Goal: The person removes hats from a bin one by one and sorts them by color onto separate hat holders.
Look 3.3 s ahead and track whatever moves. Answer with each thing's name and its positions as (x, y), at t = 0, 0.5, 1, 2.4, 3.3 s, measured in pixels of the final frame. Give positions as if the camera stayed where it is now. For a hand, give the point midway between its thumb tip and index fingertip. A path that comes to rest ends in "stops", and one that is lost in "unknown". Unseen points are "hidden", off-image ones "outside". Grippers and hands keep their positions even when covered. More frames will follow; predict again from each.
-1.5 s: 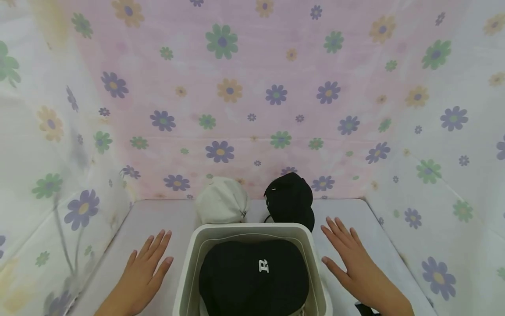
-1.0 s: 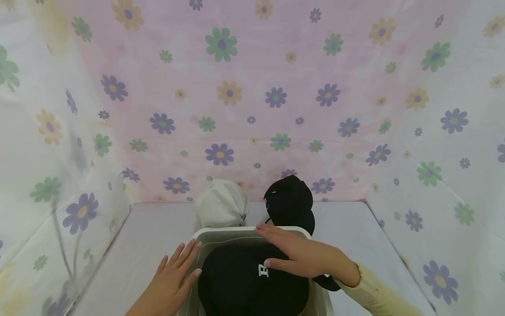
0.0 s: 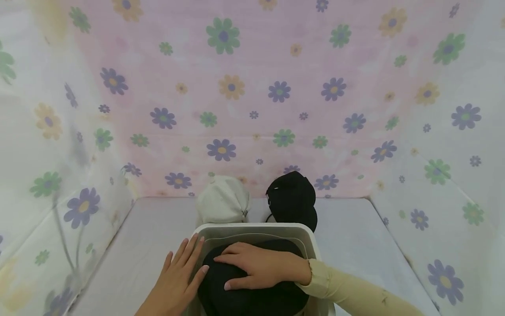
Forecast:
black cap with white R logo: (252, 281) (255, 281) (257, 281) (260, 265) (267, 224)
right hand: (215, 273) (215, 281) (216, 272) (251, 249) (269, 201)

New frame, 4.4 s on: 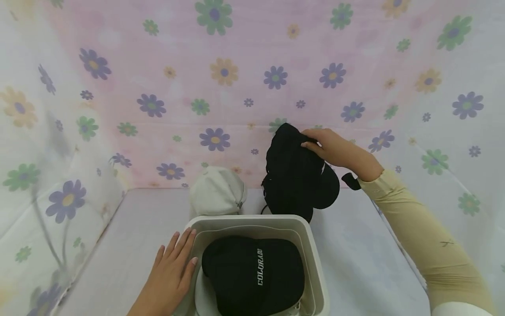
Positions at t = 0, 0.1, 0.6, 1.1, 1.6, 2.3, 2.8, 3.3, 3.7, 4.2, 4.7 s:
black cap with white R logo: (300, 165) (298, 168) (291, 184) (292, 189) stops
left hand: (193, 243) (193, 244) (194, 244) (194, 243) (193, 244) (195, 248) (189, 226) (237, 153) (252, 166) (256, 180) (261, 177)
right hand: (296, 145) (293, 148) (282, 165) (278, 172) (274, 170) (278, 168) (313, 166) (320, 189) (318, 192) stops

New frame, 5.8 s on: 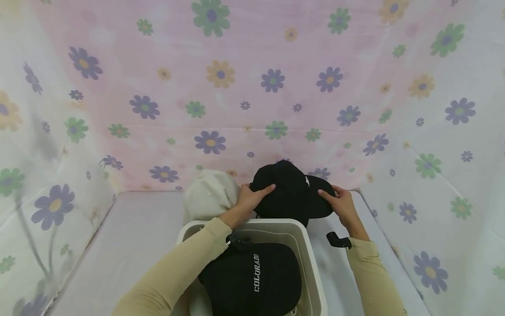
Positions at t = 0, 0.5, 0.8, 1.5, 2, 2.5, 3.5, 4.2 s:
left hand: (260, 185) (263, 190) (266, 191) (263, 189) (256, 187) (240, 175) (192, 258) (191, 257)
right hand: (317, 188) (312, 195) (312, 197) (307, 201) (310, 200) (316, 205) (253, 232) (210, 277)

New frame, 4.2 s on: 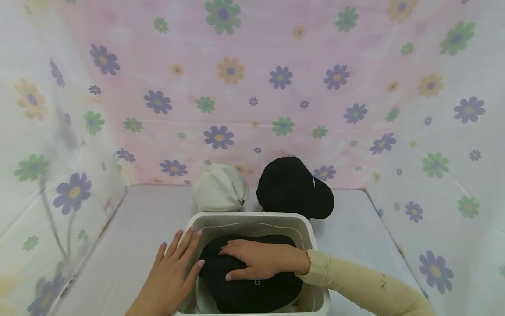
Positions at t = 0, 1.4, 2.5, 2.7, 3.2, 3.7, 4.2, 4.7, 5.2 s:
black cap with COLORADO lettering: (252, 276) (255, 275) (256, 274) (256, 274) (254, 272) (254, 257) (262, 237) (293, 179) (308, 156)
right hand: (216, 266) (225, 260) (225, 255) (222, 257) (228, 259) (251, 240) (271, 216) (309, 158) (310, 133)

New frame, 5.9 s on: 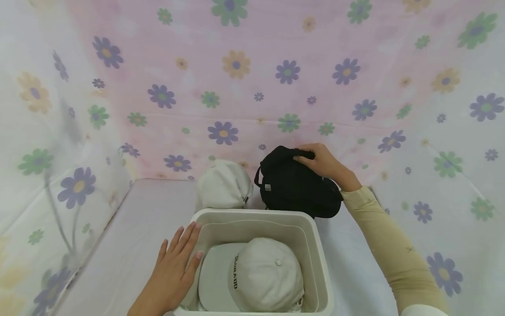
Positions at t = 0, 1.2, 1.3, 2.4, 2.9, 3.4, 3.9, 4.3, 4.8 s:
left hand: (197, 238) (195, 236) (196, 237) (195, 238) (199, 240) (215, 200) (257, 144) (267, 155) (261, 166)
right hand: (287, 156) (286, 166) (286, 166) (285, 164) (291, 161) (330, 159) (338, 170) (329, 183) (331, 186)

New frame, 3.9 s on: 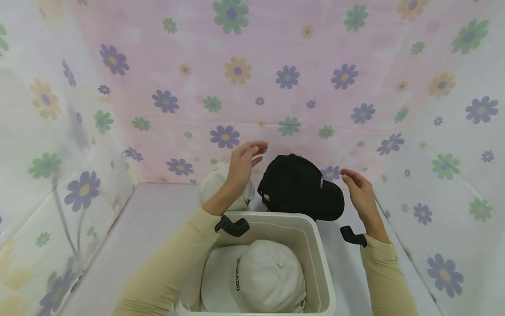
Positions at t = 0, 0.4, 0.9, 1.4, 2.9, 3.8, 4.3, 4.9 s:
left hand: (258, 147) (268, 158) (262, 169) (264, 172) (267, 175) (273, 182) (270, 182) (264, 177)
right hand: (337, 172) (330, 185) (331, 188) (338, 184) (328, 190) (323, 200) (327, 195) (335, 199)

